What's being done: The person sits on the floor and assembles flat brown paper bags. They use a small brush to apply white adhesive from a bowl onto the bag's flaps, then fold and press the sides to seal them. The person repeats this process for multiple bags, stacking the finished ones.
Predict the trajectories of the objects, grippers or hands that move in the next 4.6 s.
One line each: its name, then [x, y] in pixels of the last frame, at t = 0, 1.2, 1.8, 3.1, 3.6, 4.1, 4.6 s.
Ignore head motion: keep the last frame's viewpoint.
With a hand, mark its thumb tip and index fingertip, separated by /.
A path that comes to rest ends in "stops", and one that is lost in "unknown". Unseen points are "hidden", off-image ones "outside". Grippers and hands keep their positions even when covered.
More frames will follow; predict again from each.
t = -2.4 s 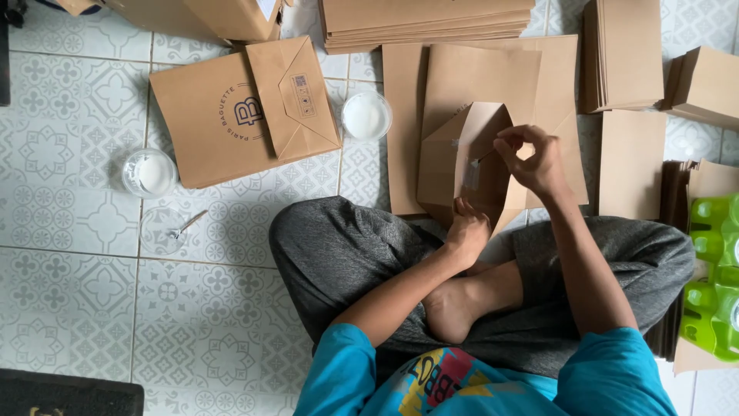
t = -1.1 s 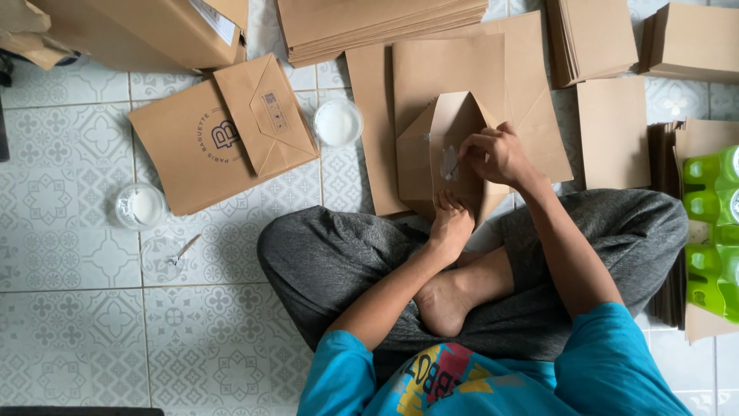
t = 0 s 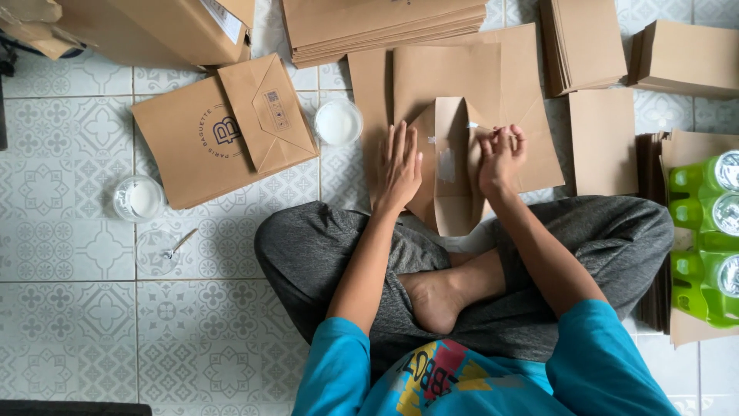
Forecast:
brown paper bag with unfolded bottom flaps: [448, 133] [452, 151] [460, 150] [455, 165] [449, 168] stops
small thin glue brush: [485, 128] [370, 112] [339, 124] [445, 151] [421, 174] [434, 157] [446, 151]
left hand: [419, 154]/[415, 130] [415, 168]/[410, 149] [421, 172]/[412, 153] [411, 180]/[411, 166] [407, 185]/[405, 171] stops
right hand: [506, 126]/[512, 126] [381, 93]/[388, 82] [336, 121]/[336, 114] [455, 142]/[462, 136] [432, 171]/[429, 168] [445, 156]/[439, 155] [460, 151]/[456, 149]

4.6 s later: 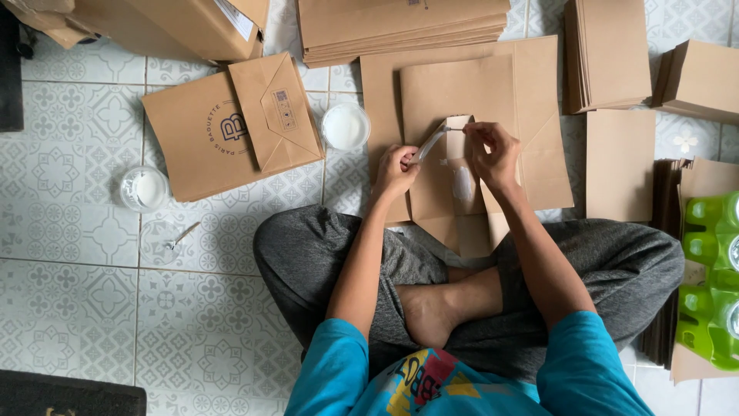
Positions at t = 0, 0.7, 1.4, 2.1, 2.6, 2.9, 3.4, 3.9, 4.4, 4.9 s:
small thin glue brush: [457, 128] [519, 127] [514, 141] [494, 130] [431, 155] [450, 132] [461, 128] [467, 126] [477, 125] [513, 122]
right hand: [472, 129]/[468, 126] [537, 122]/[542, 119] [532, 135]/[534, 129] [510, 126]/[510, 121] [441, 153]/[439, 150] [465, 135]/[458, 131] [475, 127]/[476, 124] [482, 127]/[481, 123] [493, 124]/[494, 120] [538, 128]/[542, 128]

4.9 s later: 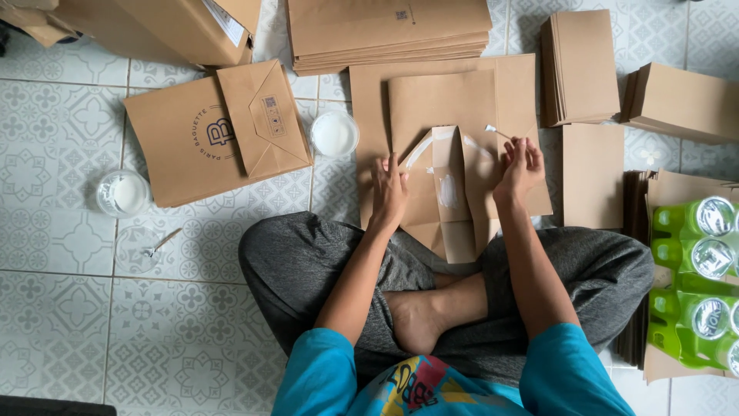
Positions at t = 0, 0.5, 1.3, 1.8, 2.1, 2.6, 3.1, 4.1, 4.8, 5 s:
brown paper bag with unfolded bottom flaps: [445, 159] [454, 154] [436, 147] [439, 142] [439, 140] [434, 135] [422, 129] [419, 118] stops
small thin glue brush: [500, 133] [509, 135] [370, 141] [332, 144] [336, 129] [340, 122] [487, 162] [467, 187] stops
left hand: [404, 176]/[397, 155] [408, 180]/[395, 157] [415, 206]/[411, 188] [409, 221]/[418, 203] [412, 223]/[424, 202] [441, 223]/[435, 198] [446, 234]/[447, 211] [438, 213]/[440, 193] [441, 214]/[443, 187] [440, 215]/[443, 188]
right hand: [523, 139]/[526, 139] [529, 142]/[531, 142] [384, 135]/[388, 125] [339, 140]/[336, 135] [347, 119]/[349, 114] [348, 116]/[349, 109] [502, 155]/[509, 147] [479, 183]/[476, 176] stops

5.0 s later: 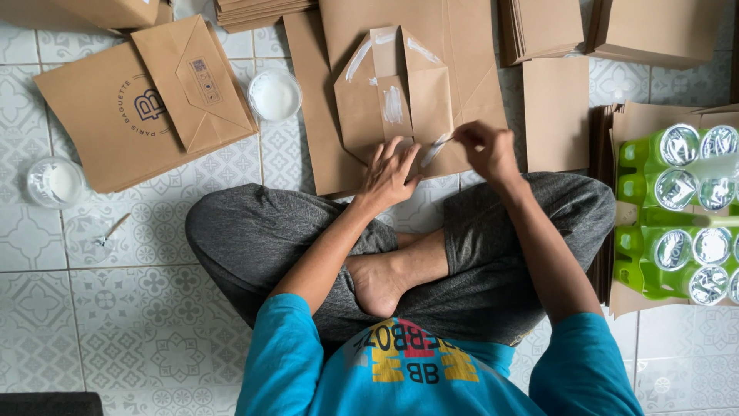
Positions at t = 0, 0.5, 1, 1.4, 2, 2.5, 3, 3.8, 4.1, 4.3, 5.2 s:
brown paper bag with unfolded bottom flaps: [390, 72] [393, 72] [396, 79] [402, 80] [412, 82] [412, 82] [404, 81] [407, 83] stops
small thin glue brush: [447, 140] [454, 136] [463, 129] [387, 157] [406, 171] [405, 169] [455, 152] [476, 132] [410, 150] [387, 150] [385, 155]
left hand: [420, 177]/[420, 148] [422, 176]/[422, 148] [397, 153]/[401, 131] [372, 151]/[369, 139] [371, 148]/[378, 140] [368, 147]/[377, 139] [363, 149]/[372, 140] [364, 152]/[374, 142] [364, 150]/[372, 139] [363, 150]/[372, 138] [367, 145]/[376, 134]
right hand: [460, 136]/[454, 131] [465, 132]/[461, 129] [482, 123]/[485, 116] [395, 150]/[394, 145] [414, 162]/[413, 157] [412, 161]/[411, 156] [468, 143]/[469, 138] [489, 127]/[486, 125] [422, 143]/[424, 136] [394, 144]/[395, 139] [391, 145]/[389, 144]

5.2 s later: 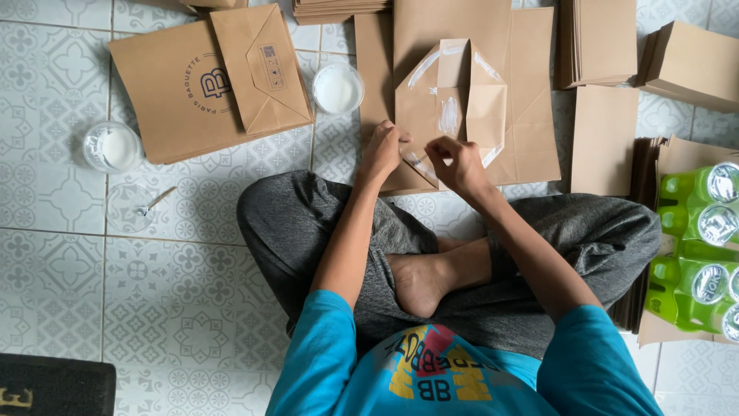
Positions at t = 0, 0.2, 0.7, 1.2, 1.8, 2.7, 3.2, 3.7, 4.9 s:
brown paper bag with unfolded bottom flaps: [451, 90] [449, 87] [445, 75] [443, 78] [445, 77] [446, 80] [444, 81] [449, 77] [466, 74]
small thin glue brush: [421, 158] [442, 173] [424, 80] [415, 57] [487, 44] [486, 53] [450, 45] [374, 68] [357, 73]
left hand: [399, 148]/[409, 138] [398, 148]/[408, 137] [392, 151]/[401, 135] [392, 151]/[401, 139] [393, 149]/[402, 141] [394, 153]/[403, 141] [392, 155]/[401, 141] [402, 141]/[403, 143] [413, 139]/[418, 142]
right hand: [428, 150]/[427, 148] [450, 163]/[449, 160] [439, 76]/[440, 68] [431, 54]/[428, 48] [511, 36]/[516, 31] [509, 45]/[510, 38] [467, 39]/[467, 33] [385, 65]/[382, 57] [369, 60]/[368, 54]

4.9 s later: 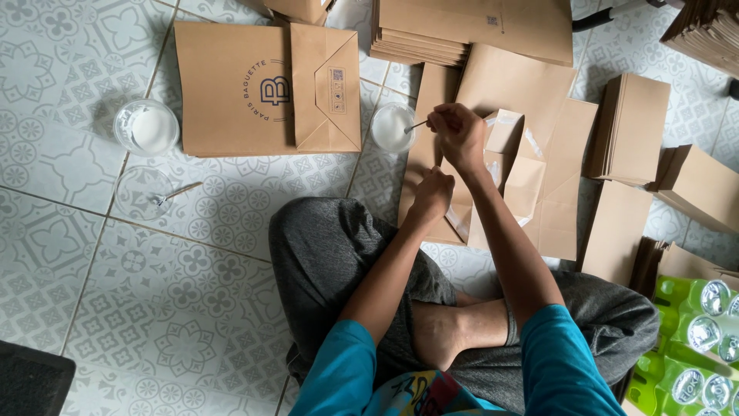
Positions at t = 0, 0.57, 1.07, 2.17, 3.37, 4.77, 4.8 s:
small thin glue brush: [417, 125] [412, 125] [411, 124] [505, 233] [501, 224] [423, 113] [417, 115]
left hand: [440, 191]/[445, 194] [446, 185]/[447, 184] [446, 187]/[448, 187] [439, 185]/[453, 187] [445, 182]/[454, 181] [443, 176]/[447, 181] [444, 176]/[446, 181]
right hand: [432, 117]/[433, 111] [421, 122]/[419, 120] [421, 119]/[420, 115] [520, 233]/[519, 225] [524, 217]/[523, 221] [442, 106]/[442, 102] [436, 112]/[441, 103]

